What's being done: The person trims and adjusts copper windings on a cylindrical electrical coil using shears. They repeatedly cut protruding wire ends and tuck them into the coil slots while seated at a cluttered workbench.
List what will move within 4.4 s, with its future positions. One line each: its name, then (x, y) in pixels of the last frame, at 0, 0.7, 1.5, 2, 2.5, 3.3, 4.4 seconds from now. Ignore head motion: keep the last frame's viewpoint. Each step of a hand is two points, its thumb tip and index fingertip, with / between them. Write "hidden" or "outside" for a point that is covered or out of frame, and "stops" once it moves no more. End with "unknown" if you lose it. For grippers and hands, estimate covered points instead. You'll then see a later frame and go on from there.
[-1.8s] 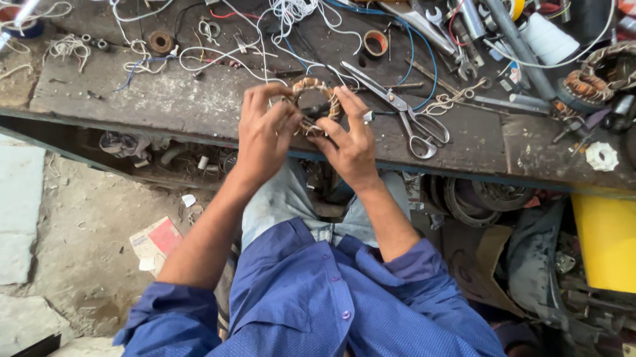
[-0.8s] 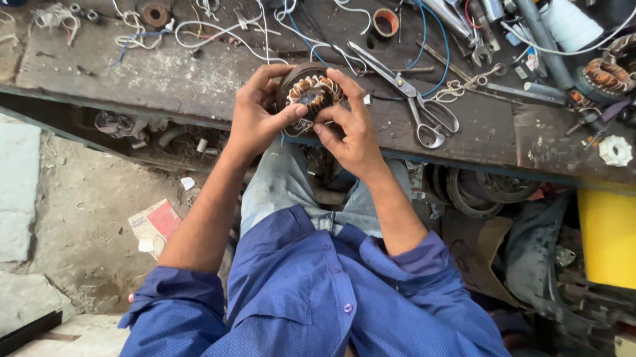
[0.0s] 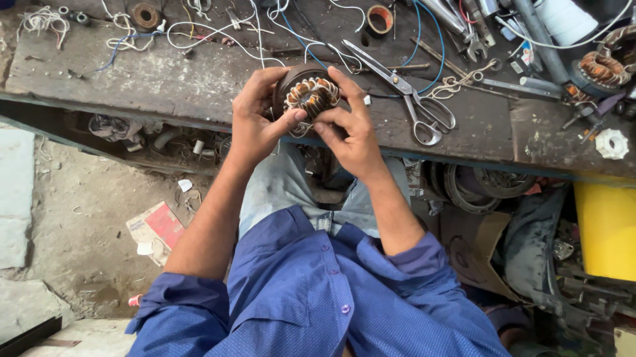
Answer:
copper-wound cylindrical stator coil: (307, 95) (305, 90) (309, 100) (310, 106) (321, 115) (312, 105) (311, 102)
left hand: (307, 111)/(289, 71) (301, 96)/(283, 65) (304, 113)/(288, 72) (300, 128)/(284, 86) (318, 140)/(297, 100) (308, 122)/(285, 85) (310, 119)/(283, 82)
right hand: (315, 126)/(317, 120) (333, 120)/(335, 110) (319, 136)/(327, 135) (326, 144)/(321, 151) (347, 144)/(346, 153) (331, 156)/(336, 149) (358, 147)/(360, 143)

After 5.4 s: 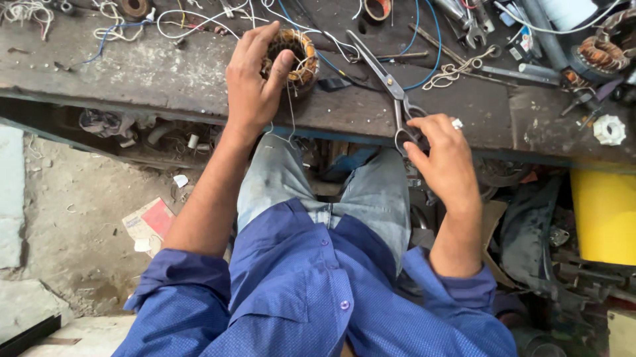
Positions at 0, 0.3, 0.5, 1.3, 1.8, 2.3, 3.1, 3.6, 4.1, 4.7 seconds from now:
copper-wound cylindrical stator coil: (290, 61) (290, 68) (288, 66) (293, 71) (294, 70) (292, 71) (291, 71) (293, 72) (294, 71) (300, 75)
large metal shears: (396, 90) (405, 103) (423, 110) (336, 174) (332, 171) (333, 172) (327, 170) (317, 167) (321, 169) (327, 162)
left hand: (288, 52)/(275, 24) (300, 62)/(281, 32) (303, 65)/(281, 25) (301, 111)/(300, 70) (301, 111)/(288, 85) (301, 112)/(286, 86) (301, 111)/(284, 86) (303, 112)/(284, 86) (305, 114)/(284, 87) (313, 114)/(298, 85)
right hand: (409, 144)/(413, 124) (410, 153)/(422, 136) (426, 150)/(448, 139) (383, 213)/(331, 203) (381, 207)/(327, 204) (378, 207)/(328, 203) (363, 210)/(320, 196) (328, 215)/(314, 195) (359, 209)/(311, 195) (358, 207)/(316, 186)

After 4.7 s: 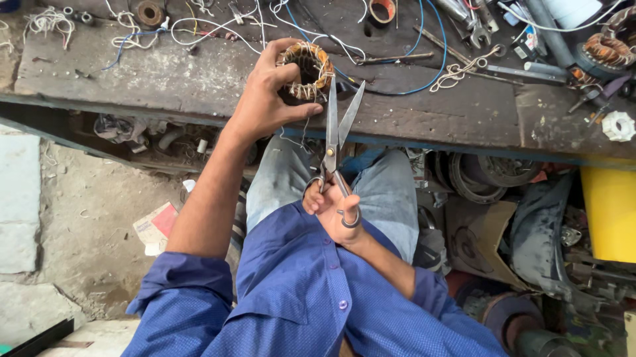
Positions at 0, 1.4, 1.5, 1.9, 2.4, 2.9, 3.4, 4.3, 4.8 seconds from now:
copper-wound cylindrical stator coil: (305, 72) (302, 80) (301, 80) (300, 81) (296, 81) (300, 82) (298, 81) (295, 83) (294, 85)
large metal shears: (331, 159) (392, 167) (387, 170) (361, 175) (361, 180) (342, 188) (359, 179) (348, 187) (332, 184)
left hand: (317, 111)/(303, 83) (300, 81)/(293, 83) (300, 79)/(290, 82) (303, 95)/(288, 84) (310, 124)/(292, 91) (311, 122)/(295, 80) (313, 126)/(304, 103) (290, 108)/(287, 106) (288, 115)/(284, 115)
right hand: (361, 203)/(319, 183) (377, 218)/(381, 192) (375, 219)/(377, 193) (348, 218)/(358, 199) (401, 221)/(362, 209) (393, 218)/(345, 217) (403, 208)/(359, 209) (377, 236)/(349, 210) (359, 230)/(341, 206)

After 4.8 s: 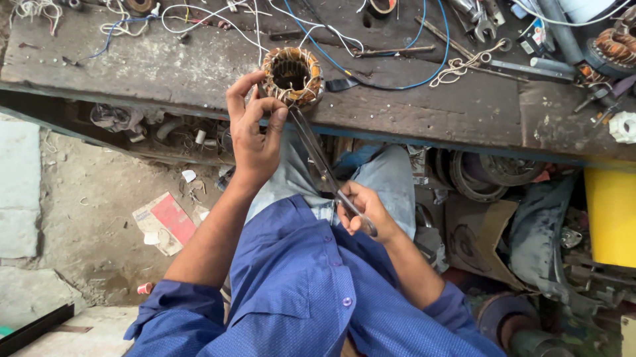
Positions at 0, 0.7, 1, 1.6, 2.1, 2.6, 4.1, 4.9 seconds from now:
copper-wound cylindrical stator coil: (291, 77) (291, 77) (290, 77) (292, 79) (294, 80) (296, 77) (311, 80) (306, 88)
large metal shears: (330, 178) (332, 170) (325, 168) (323, 166) (320, 164) (380, 131) (391, 87) (383, 91)
left hand: (285, 109)/(281, 108) (281, 105)/(280, 105) (283, 108)/(281, 108) (282, 110)/(280, 111) (284, 114)/(281, 116) (277, 114)/(263, 114) (310, 81)/(305, 74) (306, 130)/(300, 39)
right hand: (357, 226)/(340, 201) (358, 215)/(346, 190) (348, 204)/(338, 188) (342, 203)/(334, 184) (340, 202)/(331, 180) (372, 168)/(381, 155) (427, 107)/(436, 109) (418, 112)/(424, 113)

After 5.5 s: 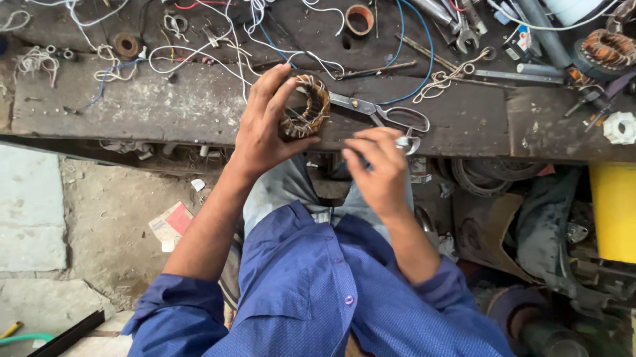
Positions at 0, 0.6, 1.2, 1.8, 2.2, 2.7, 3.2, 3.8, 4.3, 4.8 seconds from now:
copper-wound cylindrical stator coil: (302, 106) (293, 99) (289, 99) (289, 99) (294, 100) (295, 105) (295, 105) (295, 102) (291, 103) (289, 103)
large metal shears: (366, 107) (366, 107) (366, 107) (366, 107) (368, 116) (369, 125) (374, 122) (379, 193) (370, 187) (373, 174)
left hand: (313, 138)/(293, 80) (302, 132)/(276, 66) (301, 131)/(272, 64) (300, 134)/(281, 76) (302, 135)/(282, 112) (326, 193)/(316, 186) (359, 228)/(337, 228) (305, 142)/(285, 84) (301, 141)/(286, 101) (297, 141)/(282, 111)
right hand: (348, 151)/(353, 143) (312, 128)/(315, 123) (307, 133)/(311, 124) (318, 138)/(323, 128) (383, 140)/(394, 131) (394, 165)/(397, 141) (392, 163)/(396, 139) (389, 255)/(393, 222) (368, 241)/(394, 201) (377, 234)/(404, 191)

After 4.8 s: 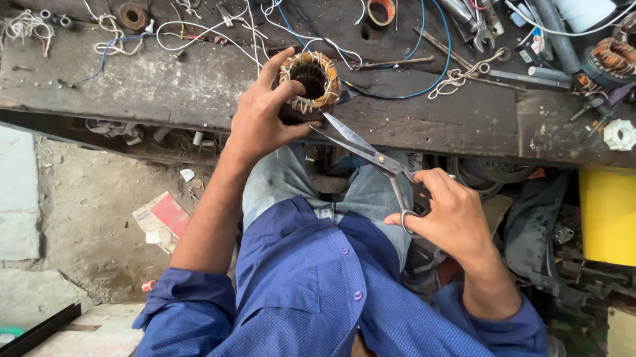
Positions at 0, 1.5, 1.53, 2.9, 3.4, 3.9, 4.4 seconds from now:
large metal shears: (388, 163) (404, 103) (402, 100) (397, 84) stops
left hand: (313, 125)/(301, 93) (313, 115)/(312, 106) (313, 115)/(313, 106) (314, 108)/(314, 93) (328, 148)/(320, 144) (313, 114)/(304, 112) (292, 104)/(287, 96)
right hand: (388, 222)/(417, 181) (436, 128)/(438, 105) (435, 121)/(438, 101) (450, 102)/(455, 102) (447, 102)/(451, 106) stops

